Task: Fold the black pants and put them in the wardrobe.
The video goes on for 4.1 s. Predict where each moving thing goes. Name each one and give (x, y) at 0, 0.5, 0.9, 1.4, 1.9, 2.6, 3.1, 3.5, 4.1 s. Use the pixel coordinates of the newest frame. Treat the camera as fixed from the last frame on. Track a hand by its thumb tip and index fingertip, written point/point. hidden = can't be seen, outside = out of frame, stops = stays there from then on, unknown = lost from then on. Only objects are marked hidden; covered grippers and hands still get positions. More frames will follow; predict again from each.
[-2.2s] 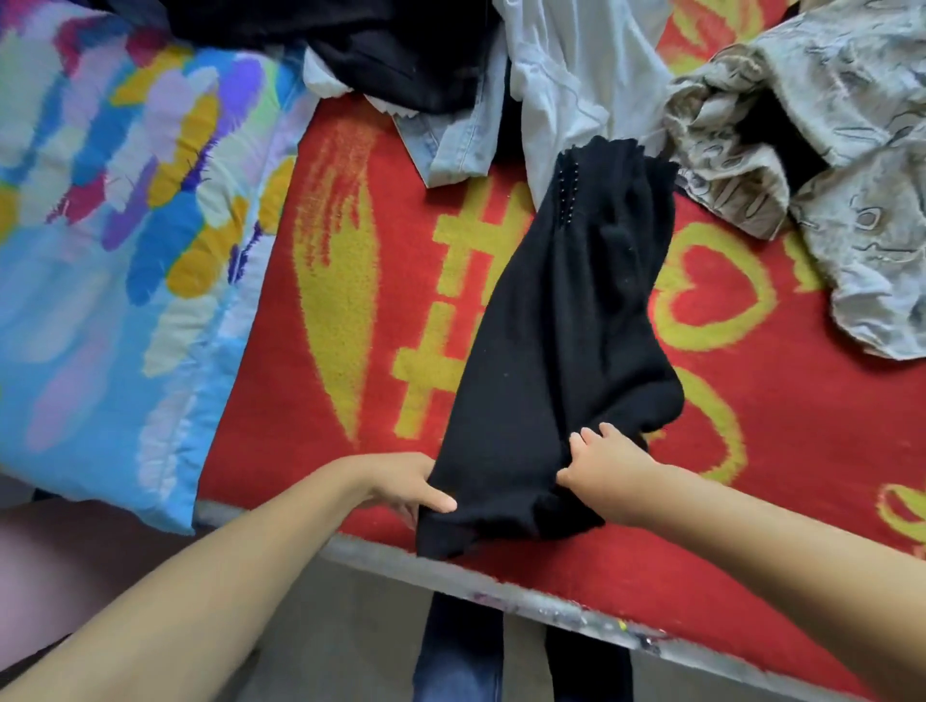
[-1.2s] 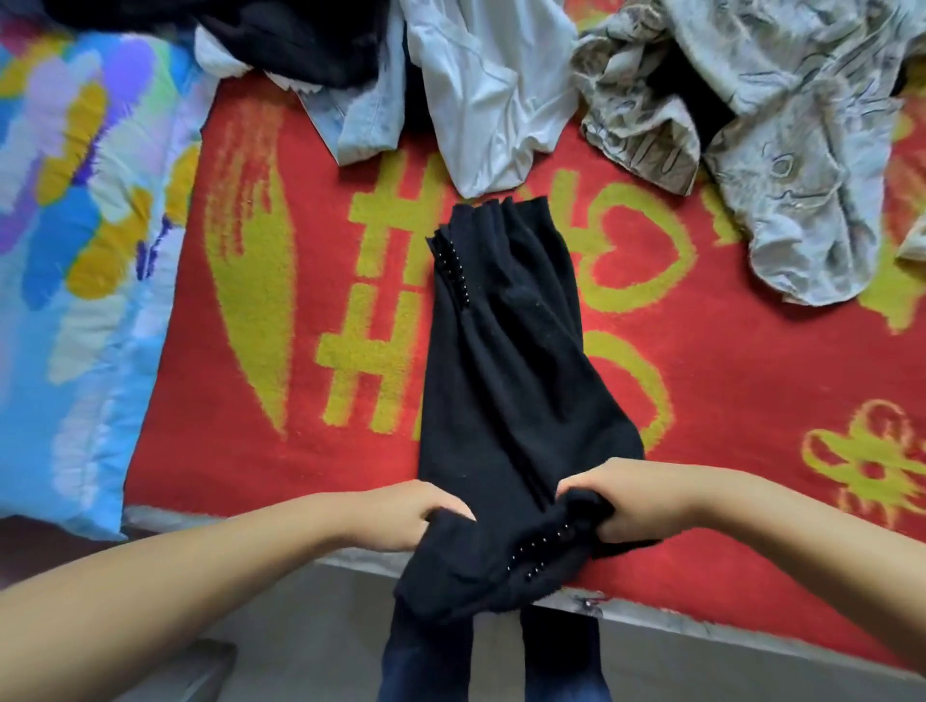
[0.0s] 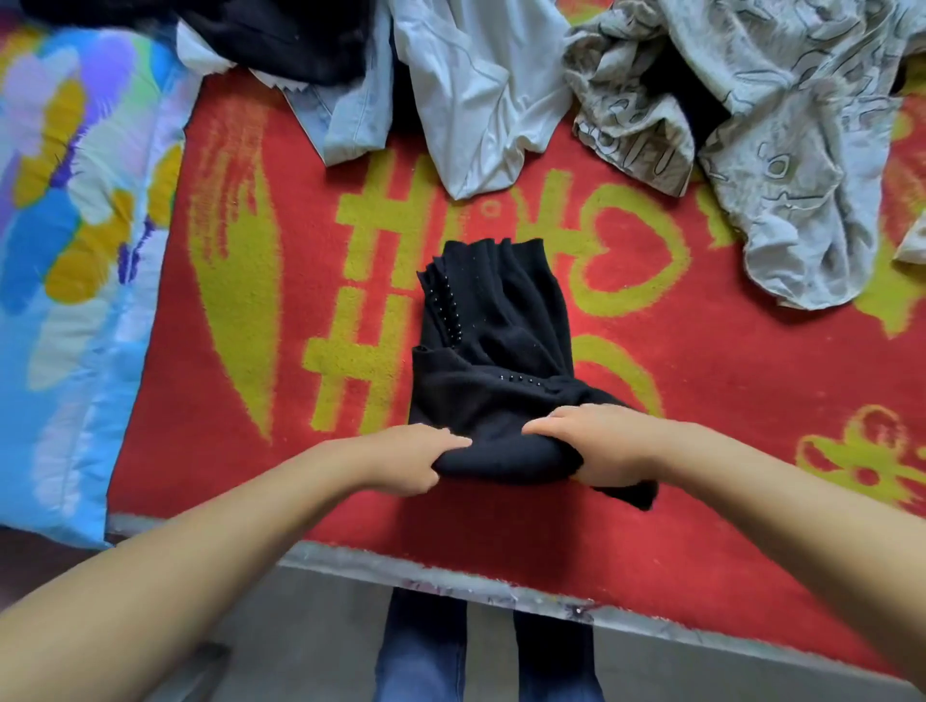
black pants: (503, 376) (505, 321) (509, 320) (506, 317) (496, 276) outside outside outside outside
left hand: (425, 469)/(467, 455) (450, 252)/(437, 211) (496, 316)/(483, 273) (457, 406)/(475, 330) (448, 309)/(462, 239) outside outside outside outside
right hand: (568, 459)/(518, 425) (547, 272)/(551, 238) (511, 319)/(521, 278) (538, 403)/(508, 338) (529, 291)/(490, 234) outside unknown

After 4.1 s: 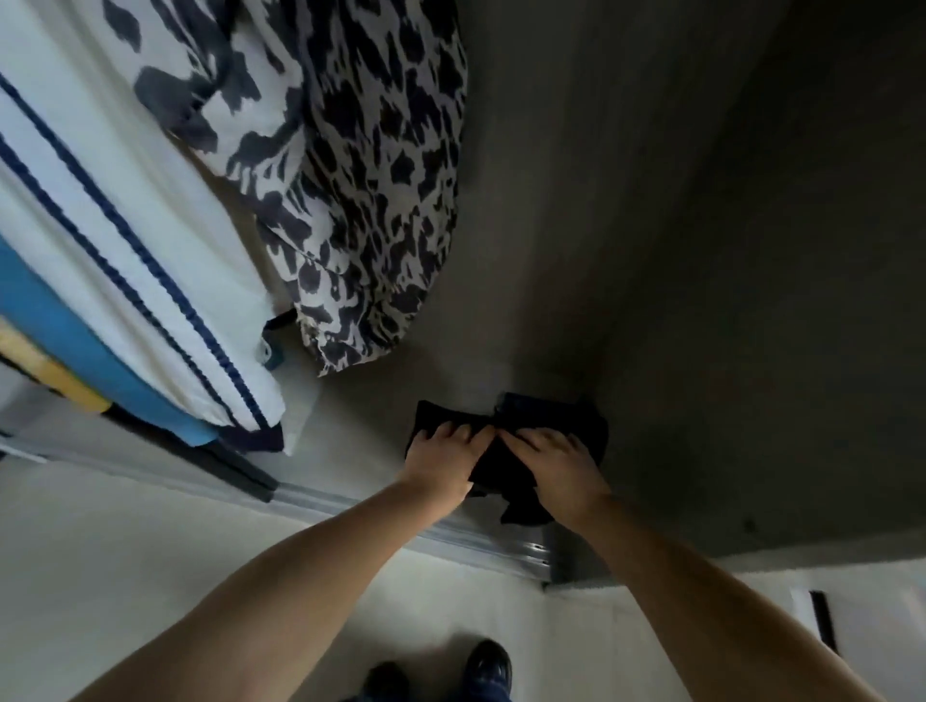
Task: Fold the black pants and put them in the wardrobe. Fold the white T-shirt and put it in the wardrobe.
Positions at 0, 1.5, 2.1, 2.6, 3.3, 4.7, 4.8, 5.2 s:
black pants: (501, 463) (536, 435) (495, 503) hidden hidden hidden hidden hidden
left hand: (472, 474)/(487, 418) (538, 393)/(534, 378) (644, 424)/(625, 409) unknown
right hand: (527, 490)/(500, 425) (568, 404)/(574, 380) (672, 460)/(694, 454) unknown

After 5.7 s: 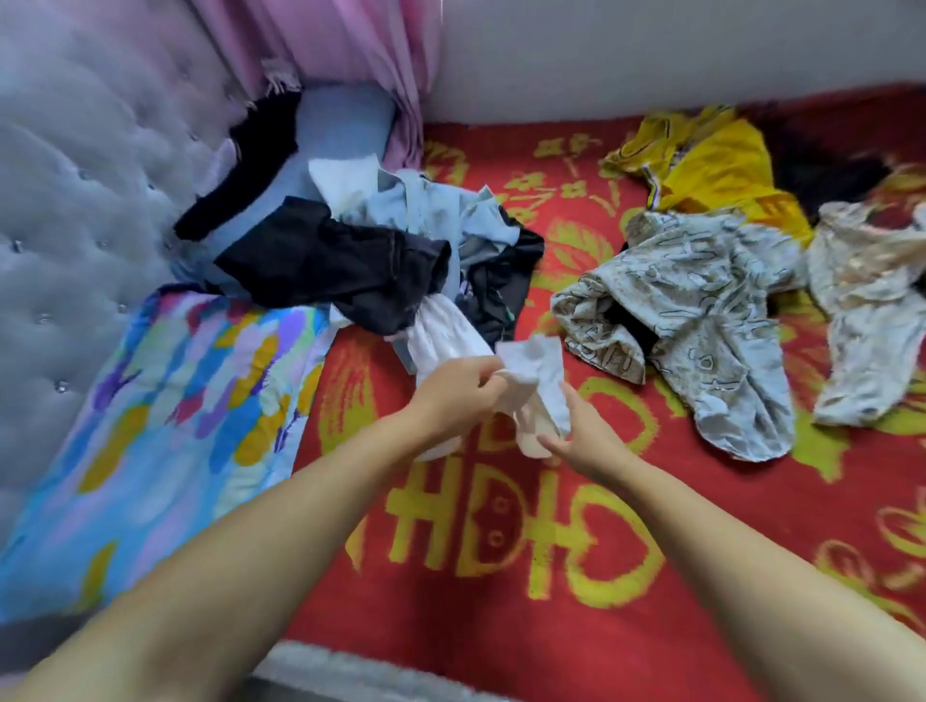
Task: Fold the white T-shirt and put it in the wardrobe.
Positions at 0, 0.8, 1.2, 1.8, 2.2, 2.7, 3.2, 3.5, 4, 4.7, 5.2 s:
white T-shirt: (485, 376) (492, 436) (547, 413) (555, 411) (532, 431) (451, 374) (436, 302) (490, 311) (501, 365) (509, 146) (513, 471)
left hand: (497, 379)/(491, 398) (201, 109)/(221, 132) outside/(288, 41) outside unknown
right hand: (529, 426)/(556, 380) (697, 38)/(745, 114) outside unknown

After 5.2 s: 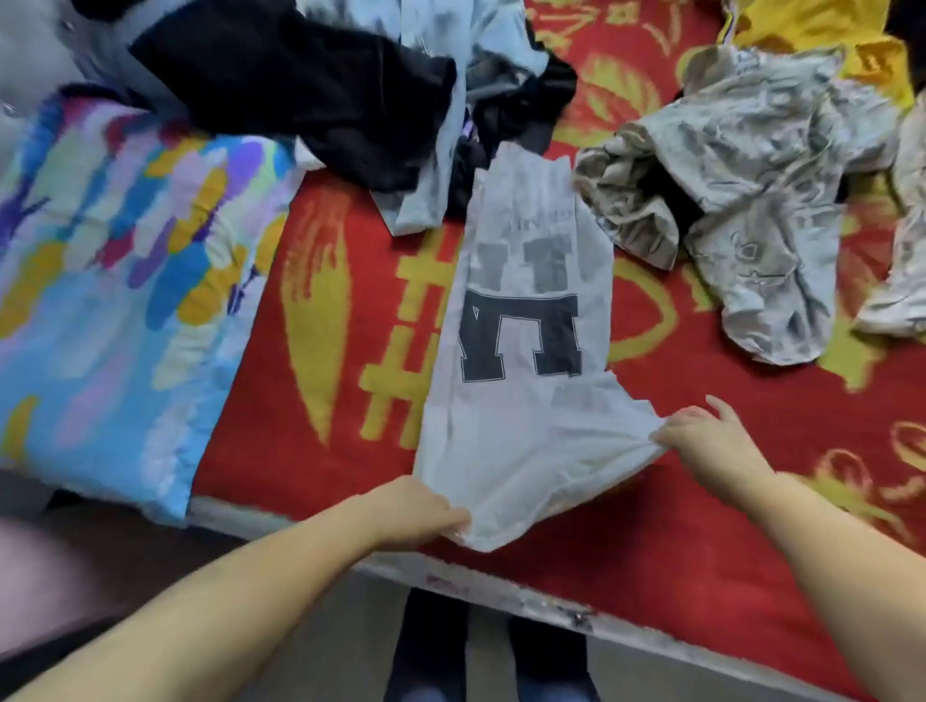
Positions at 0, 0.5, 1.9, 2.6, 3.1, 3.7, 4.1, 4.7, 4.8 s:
white T-shirt: (518, 355) (522, 354) (535, 363) (521, 362) (529, 305) (535, 298) (527, 401) (530, 387) (528, 390)
left hand: (432, 520)/(450, 518) (593, 446)/(588, 409) (519, 504)/(529, 449) (441, 481)/(483, 475) (457, 341)/(460, 345) (473, 382)/(506, 356) (464, 483)/(484, 507) (515, 453)/(513, 404) (515, 488)/(515, 421)
right hand: (674, 445)/(642, 436) (644, 424)/(664, 411) (632, 415)/(619, 410) (577, 529)/(529, 489) (588, 356)/(587, 345) (559, 392)/(533, 366) (601, 491)/(579, 509) (555, 469)/(547, 416) (570, 514)/(548, 444)

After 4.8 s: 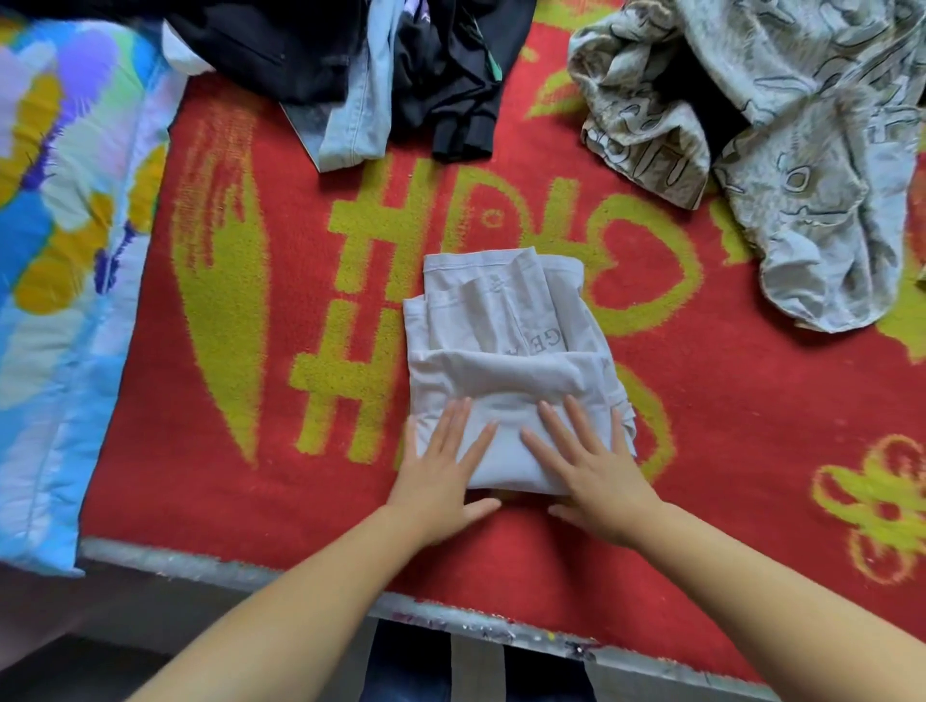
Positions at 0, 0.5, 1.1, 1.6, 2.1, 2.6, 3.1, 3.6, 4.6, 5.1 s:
white T-shirt: (509, 373) (510, 408) (506, 335) (497, 336) (476, 335) hidden hidden hidden outside outside
left hand: (496, 501)/(494, 416) (430, 461)/(459, 468) (493, 358)/(484, 306) (473, 427)/(468, 354) (440, 362)/(475, 304) outside outside unknown
right hand: (566, 528)/(537, 440) (598, 453)/(548, 463) (506, 364)/(499, 321) (560, 448)/(530, 377) (543, 353)/(492, 303) (145, 247)/outside outside unknown

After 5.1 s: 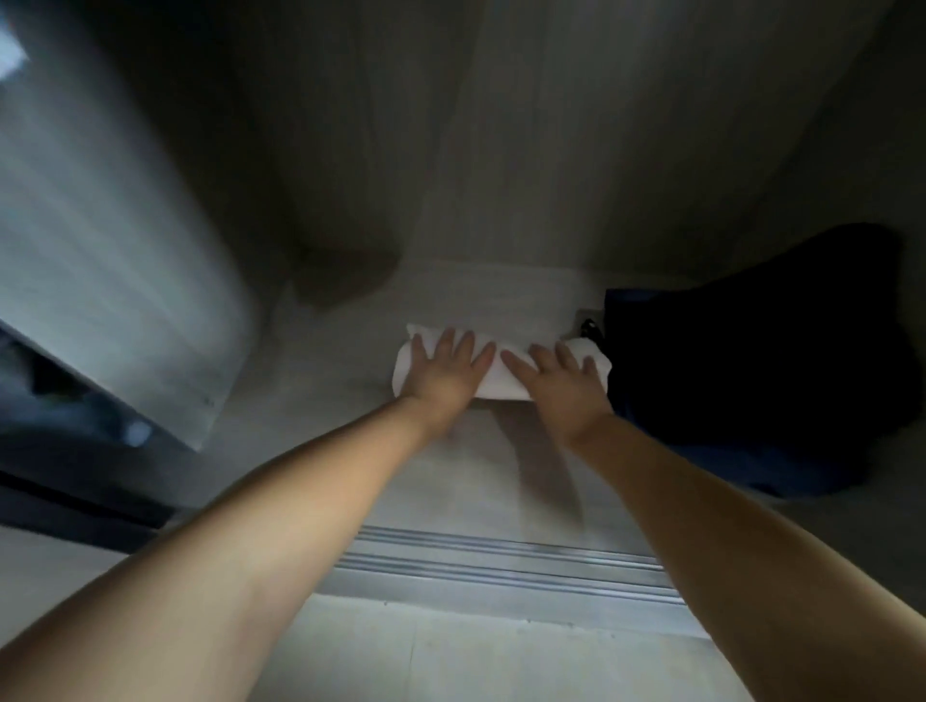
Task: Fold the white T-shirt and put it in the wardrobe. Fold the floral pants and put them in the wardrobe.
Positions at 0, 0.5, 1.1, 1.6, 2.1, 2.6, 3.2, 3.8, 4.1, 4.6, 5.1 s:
white T-shirt: (501, 369) (490, 397) hidden hidden hidden hidden hidden hidden hidden hidden hidden
left hand: (465, 374)/(488, 338) (452, 437)/(486, 395) (602, 315)/(598, 323) unknown
right hand: (535, 397)/(506, 346) (523, 460)/(510, 410) (672, 354)/(660, 361) unknown

